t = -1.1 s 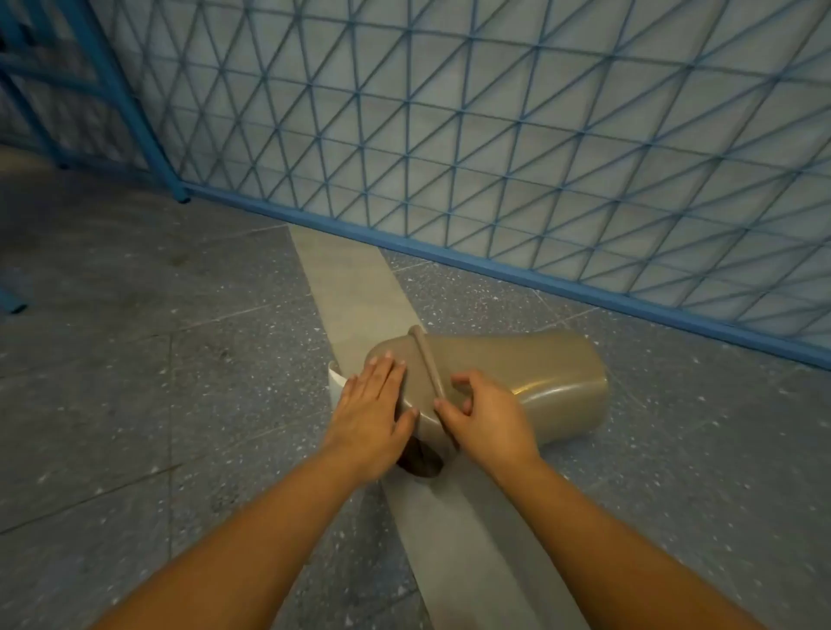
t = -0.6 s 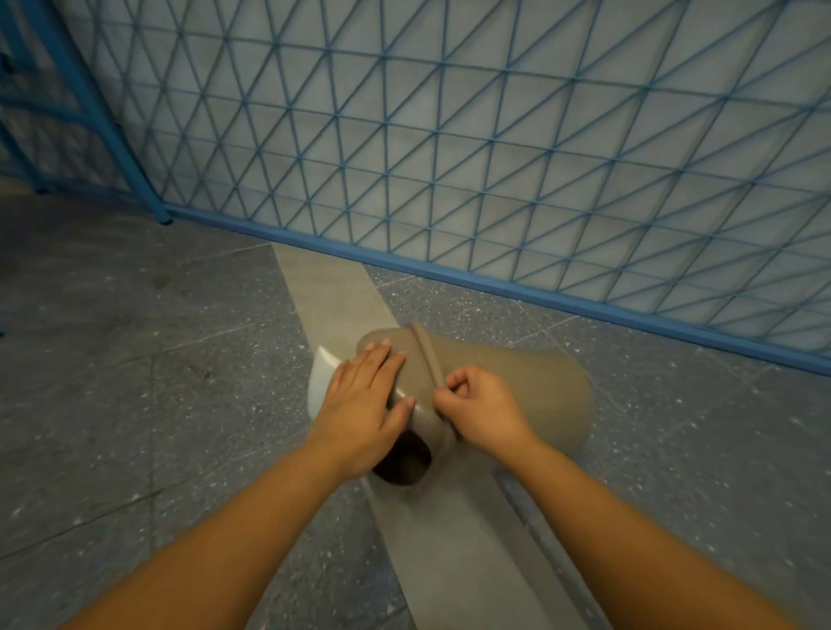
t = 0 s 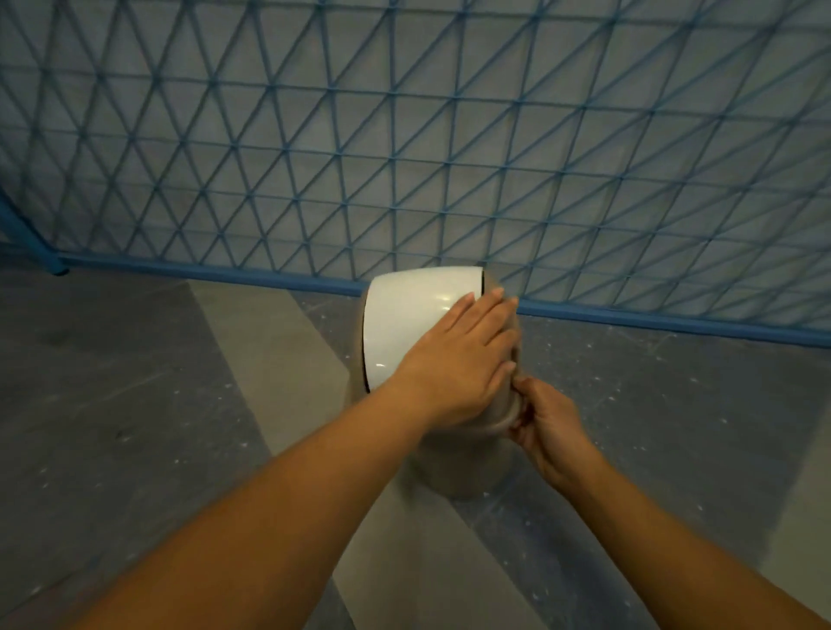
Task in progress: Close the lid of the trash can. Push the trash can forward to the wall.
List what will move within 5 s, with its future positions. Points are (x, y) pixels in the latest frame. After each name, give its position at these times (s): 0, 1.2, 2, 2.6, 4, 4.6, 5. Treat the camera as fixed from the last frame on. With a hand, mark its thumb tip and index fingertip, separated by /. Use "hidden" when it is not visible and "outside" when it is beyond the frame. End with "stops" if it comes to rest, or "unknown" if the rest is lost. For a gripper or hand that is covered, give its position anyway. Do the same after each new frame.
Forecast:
brown trash can with white swing lid: (439, 377) (450, 390) (464, 363) (463, 320) (461, 291) stops
left hand: (515, 360)/(521, 321) (371, 376)/(378, 383) (391, 345)/(393, 339) (399, 303)/(401, 299) (402, 280)/(405, 280) (409, 284)/(411, 286) (409, 285)/(412, 286)
right hand: (509, 379)/(504, 382) (537, 410)/(521, 399) (546, 384)/(551, 363) (537, 331)/(539, 319) (513, 306)/(509, 304) (524, 299)/(522, 299) (525, 299)/(522, 299)

